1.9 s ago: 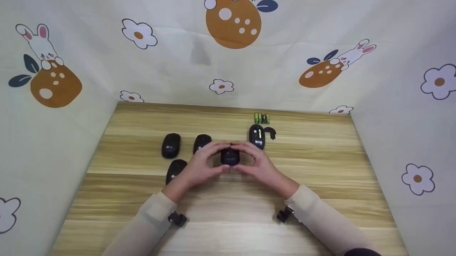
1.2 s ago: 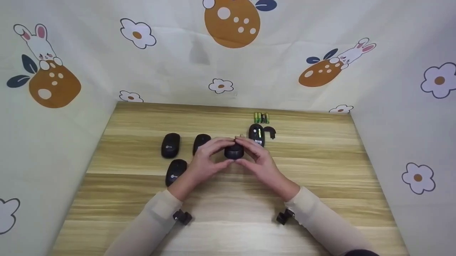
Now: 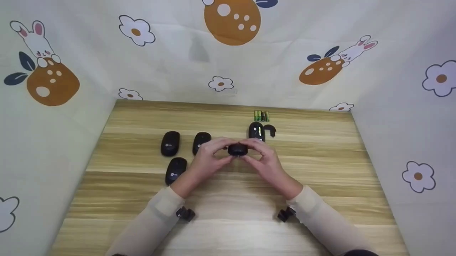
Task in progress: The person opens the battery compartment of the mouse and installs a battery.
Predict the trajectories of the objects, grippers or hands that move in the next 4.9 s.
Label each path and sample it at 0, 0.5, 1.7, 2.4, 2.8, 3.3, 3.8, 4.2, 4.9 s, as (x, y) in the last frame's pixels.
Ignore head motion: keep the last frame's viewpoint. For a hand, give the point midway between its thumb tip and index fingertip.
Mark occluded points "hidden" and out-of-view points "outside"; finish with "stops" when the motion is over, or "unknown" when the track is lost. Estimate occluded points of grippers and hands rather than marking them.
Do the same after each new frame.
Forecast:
black wireless mouse: (238, 149) (237, 154) (238, 160) (238, 161) (238, 162) stops
black battery cover: hidden (238, 147) (239, 150) (239, 151) (239, 152) (240, 149) (243, 148) (250, 141) (269, 132)
right hand: (238, 152) (238, 149) (236, 155) (237, 156) (237, 156) (238, 153) (241, 150) (249, 144) (267, 135)

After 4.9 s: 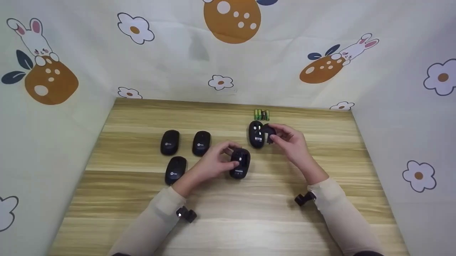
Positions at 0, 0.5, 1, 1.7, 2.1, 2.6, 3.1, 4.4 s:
black battery cover: (269, 131) (278, 127) (284, 126) stops
right hand: (267, 134) (277, 130) (283, 128) (284, 128) (283, 128) (283, 130) (283, 127) (264, 115)

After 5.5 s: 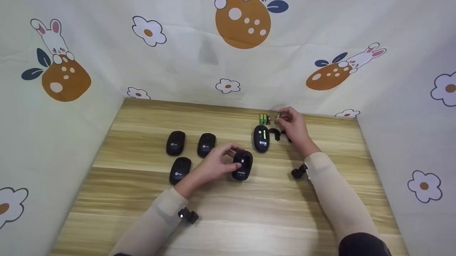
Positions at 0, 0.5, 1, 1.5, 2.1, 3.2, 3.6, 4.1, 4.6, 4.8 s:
green AA battery: (276, 118) (275, 123) (268, 132) (261, 141) (253, 155) (251, 162) stops
right hand: (274, 118) (273, 123) (268, 132) (261, 141) (252, 153) (247, 160) (247, 158) (248, 158) stops

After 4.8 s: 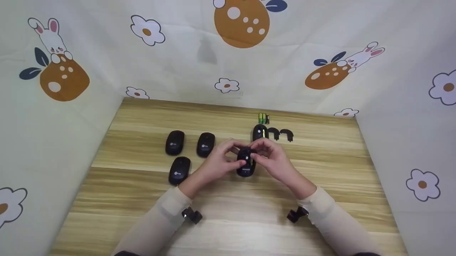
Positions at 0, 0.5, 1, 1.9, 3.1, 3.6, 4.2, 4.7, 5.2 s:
black wireless mouse: (246, 162) (247, 162) (247, 162) (246, 155) (245, 143) (245, 138) stops
green AA battery: (251, 159) (253, 159) (252, 158) (251, 150) (250, 138) (249, 133) stops
left hand: (244, 156) (245, 157) (244, 155) (243, 150) (240, 145) stops
right hand: (249, 154) (249, 154) (247, 154) (245, 158) (244, 145) stops

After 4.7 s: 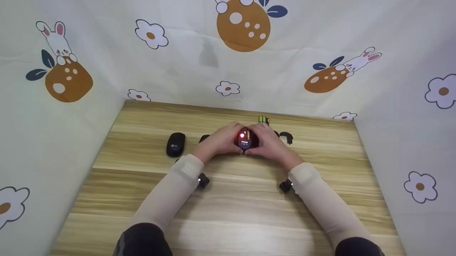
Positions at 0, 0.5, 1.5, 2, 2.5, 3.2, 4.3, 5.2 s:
black wireless mouse: (204, 139) (204, 139) (204, 139) (204, 139) (204, 139) (206, 147) (209, 147) (224, 146)
left hand: (241, 142) (242, 144) (240, 143) (235, 139) (215, 137) (203, 148) (205, 151) (221, 149)
right hand: (243, 143) (242, 145) (242, 144) (241, 142) (225, 147) (210, 146) (207, 151) (222, 148)

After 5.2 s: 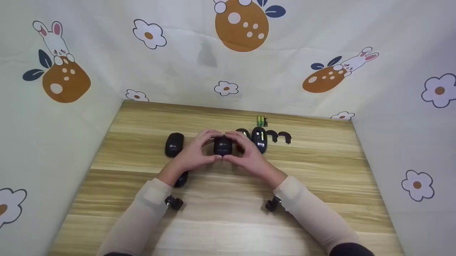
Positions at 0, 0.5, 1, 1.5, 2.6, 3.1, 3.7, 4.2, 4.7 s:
black wireless mouse: (223, 146) (234, 148) (241, 150) (242, 149) (244, 152) (243, 156) (243, 160) stops
left hand: (220, 149) (230, 149) (236, 152) (238, 152) (241, 153) (240, 150) (242, 155) stops
right hand: (221, 148) (232, 151) (240, 152) (242, 150) (244, 155) stops

